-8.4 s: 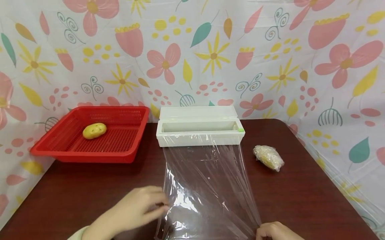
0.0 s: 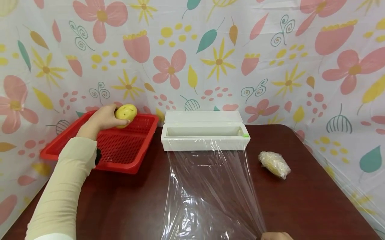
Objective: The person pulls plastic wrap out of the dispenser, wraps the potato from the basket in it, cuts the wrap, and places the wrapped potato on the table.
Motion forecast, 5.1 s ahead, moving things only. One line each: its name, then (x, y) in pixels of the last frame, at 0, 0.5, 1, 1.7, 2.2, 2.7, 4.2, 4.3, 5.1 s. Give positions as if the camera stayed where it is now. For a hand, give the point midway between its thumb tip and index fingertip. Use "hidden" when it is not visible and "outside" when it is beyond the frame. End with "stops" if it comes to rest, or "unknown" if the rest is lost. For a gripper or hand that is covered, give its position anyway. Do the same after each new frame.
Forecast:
yellow potato: (125, 113) (138, 116) (152, 126) (174, 142) (191, 156) (204, 175) (212, 210) (212, 210) (213, 213)
left hand: (132, 116) (144, 120) (157, 130) (178, 145) (195, 159) (208, 177) (215, 212) (215, 213) (218, 215)

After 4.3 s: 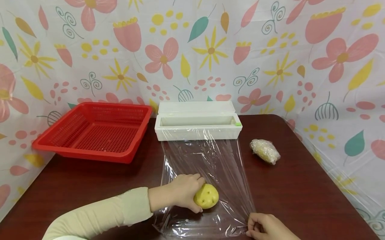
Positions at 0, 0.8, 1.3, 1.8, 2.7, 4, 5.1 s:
clear plastic wrap sheet: (205, 181) (205, 181) (203, 180) (204, 180) (203, 180) (201, 169) (201, 168)
left hand: (208, 198) (210, 200) (205, 200) (192, 230) (187, 227) (190, 196) (193, 195)
right hand: (255, 233) (253, 232) (246, 228) (229, 234) (235, 231) (224, 198) (220, 199)

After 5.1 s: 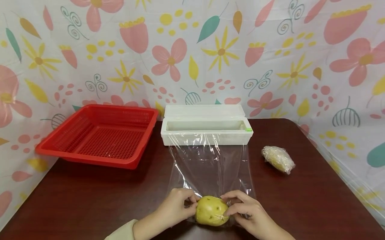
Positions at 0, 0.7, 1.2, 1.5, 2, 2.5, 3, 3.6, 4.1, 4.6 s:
yellow potato: (212, 211) (212, 210) (212, 211) (213, 211) (213, 211) (213, 210) (214, 208) (214, 206) (214, 204) (215, 200)
left hand: (202, 206) (202, 205) (205, 205) (204, 205) (201, 195) (214, 221) (214, 216) (213, 212) (213, 207) (216, 201)
right hand: (232, 213) (237, 215) (232, 222) (232, 216) (234, 216) (235, 216) (235, 214) (235, 210) (235, 207) (235, 202)

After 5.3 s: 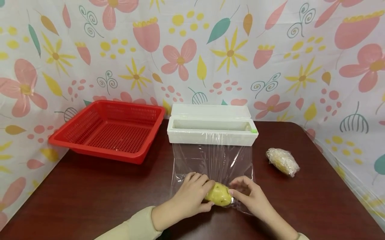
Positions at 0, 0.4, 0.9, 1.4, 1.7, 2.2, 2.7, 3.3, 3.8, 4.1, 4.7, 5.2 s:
yellow potato: (218, 194) (218, 193) (215, 192) (215, 190) (214, 189) (214, 186) (215, 183) (215, 181) (214, 179) (215, 178) stops
clear plastic wrap sheet: (214, 169) (214, 169) (213, 168) (214, 167) (214, 166) (213, 165) (213, 163) (213, 162) (213, 161) stops
left hand: (219, 194) (219, 193) (218, 191) (216, 188) (216, 185) (217, 180) (218, 177) (218, 174) (218, 170) (218, 170) (220, 166) (222, 174)
right hand: (236, 188) (224, 190) (219, 193) (221, 191) (222, 189) (224, 184) (224, 180) (225, 177) (225, 174) (225, 172) stops

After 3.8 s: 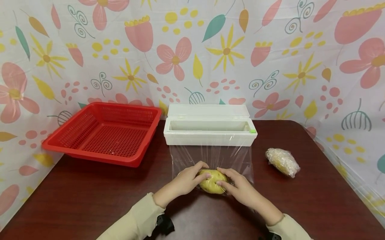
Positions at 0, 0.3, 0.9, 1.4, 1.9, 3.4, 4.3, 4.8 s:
yellow potato: (212, 181) (213, 180) (214, 179) (214, 178) (214, 178) (213, 173) (212, 169) (211, 166)
clear plastic wrap sheet: (211, 163) (211, 162) (211, 161) (211, 160) (211, 160) (211, 157) (211, 155) (210, 152)
left hand: (216, 172) (216, 172) (218, 168) (221, 176) (218, 179) (216, 172) (213, 168) (212, 165)
right hand: (223, 176) (223, 174) (224, 173) (224, 172) (225, 171) (222, 172) (223, 169) (224, 165)

